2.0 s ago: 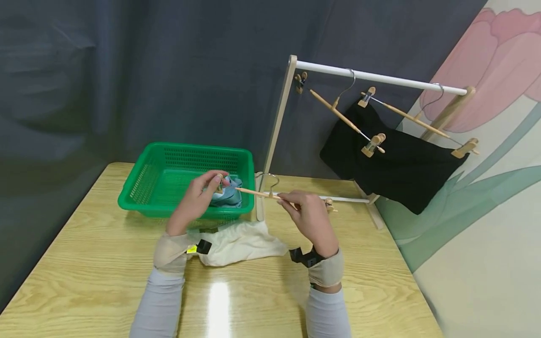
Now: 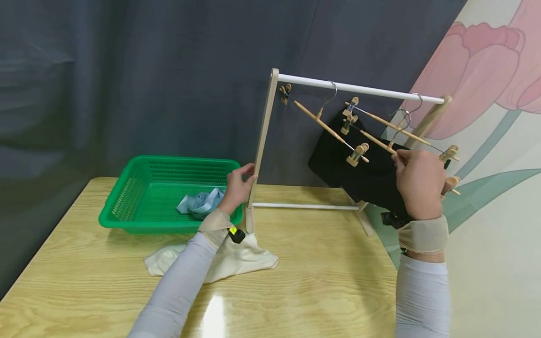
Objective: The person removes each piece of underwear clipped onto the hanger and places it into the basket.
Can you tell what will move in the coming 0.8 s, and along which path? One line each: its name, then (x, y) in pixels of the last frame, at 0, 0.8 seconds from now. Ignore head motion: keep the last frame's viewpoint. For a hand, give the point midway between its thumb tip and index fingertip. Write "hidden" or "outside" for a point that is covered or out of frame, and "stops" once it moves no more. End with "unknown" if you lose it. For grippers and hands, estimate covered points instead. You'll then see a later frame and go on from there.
wooden clip hanger: (390, 149) (375, 123)
right hand: (401, 153) (388, 130)

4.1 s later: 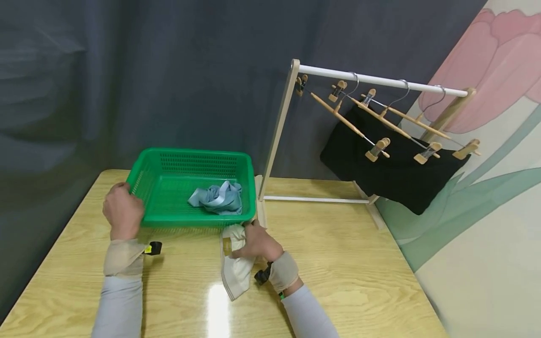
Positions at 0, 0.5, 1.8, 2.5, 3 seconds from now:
white underwear: (236, 262) (247, 256) (221, 169) (219, 198) (217, 200)
right hand: (241, 236) (251, 235) (234, 161) (229, 195) (232, 197)

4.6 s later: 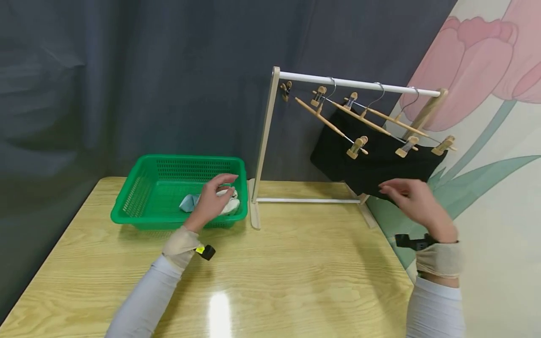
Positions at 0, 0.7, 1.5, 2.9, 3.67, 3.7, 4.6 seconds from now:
black underwear: (375, 161) (375, 161) (365, 164) (347, 217) (297, 250) (297, 250) (266, 239)
wooden clip hanger: (396, 121) (396, 121) (386, 119) (352, 194) (292, 232) (292, 232) (258, 216)
left hand: (242, 181) (265, 163) (265, 164) (266, 165) (275, 209) (276, 212) (255, 220)
right hand: (387, 186) (439, 133) (422, 145) (380, 218) (331, 246) (330, 246) (300, 209)

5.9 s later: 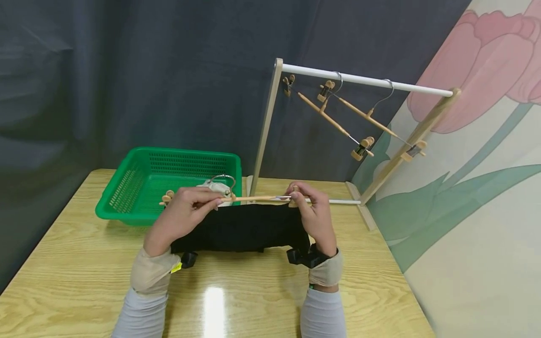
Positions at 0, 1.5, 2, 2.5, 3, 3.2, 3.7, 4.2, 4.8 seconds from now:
black underwear: (243, 228) (241, 249) (236, 246) (236, 247) (236, 248) (236, 248) (236, 248) (231, 250) (231, 258)
wooden clip hanger: (234, 199) (248, 202) (253, 201) (253, 207) stops
left hand: (229, 201) (245, 204) (208, 177) (220, 197) (222, 197) (222, 198) (219, 199) (211, 202) (221, 201)
right hand: (293, 192) (260, 206) (265, 206) (266, 210) stops

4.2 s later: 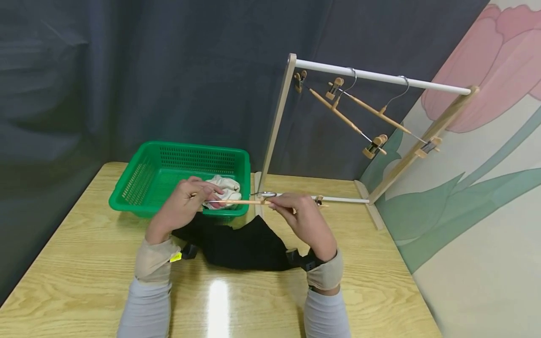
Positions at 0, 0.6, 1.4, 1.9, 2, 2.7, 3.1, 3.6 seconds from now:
wooden clip hanger: (262, 202) (265, 204) (331, 220) (401, 200) (414, 190) (449, 122) (436, 123) (433, 124)
left hand: (221, 197) (231, 196) (267, 167) (275, 157) stops
right hand: (274, 205) (277, 207) (343, 224) (414, 205) (426, 195) (461, 131) (451, 133) (446, 139)

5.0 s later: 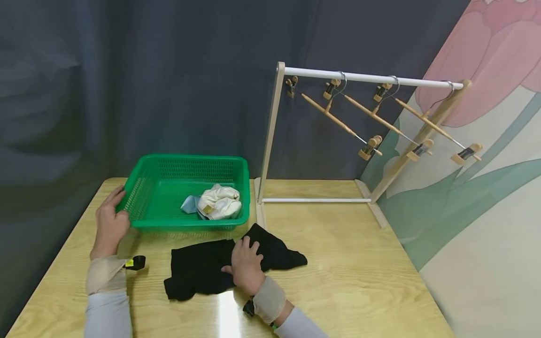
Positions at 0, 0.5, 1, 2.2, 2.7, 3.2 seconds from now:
black underwear: (225, 264) (234, 255) (232, 251) (205, 190) (208, 193) (202, 202)
right hand: (238, 260) (245, 247) (245, 237) (218, 175) (229, 181) (222, 193)

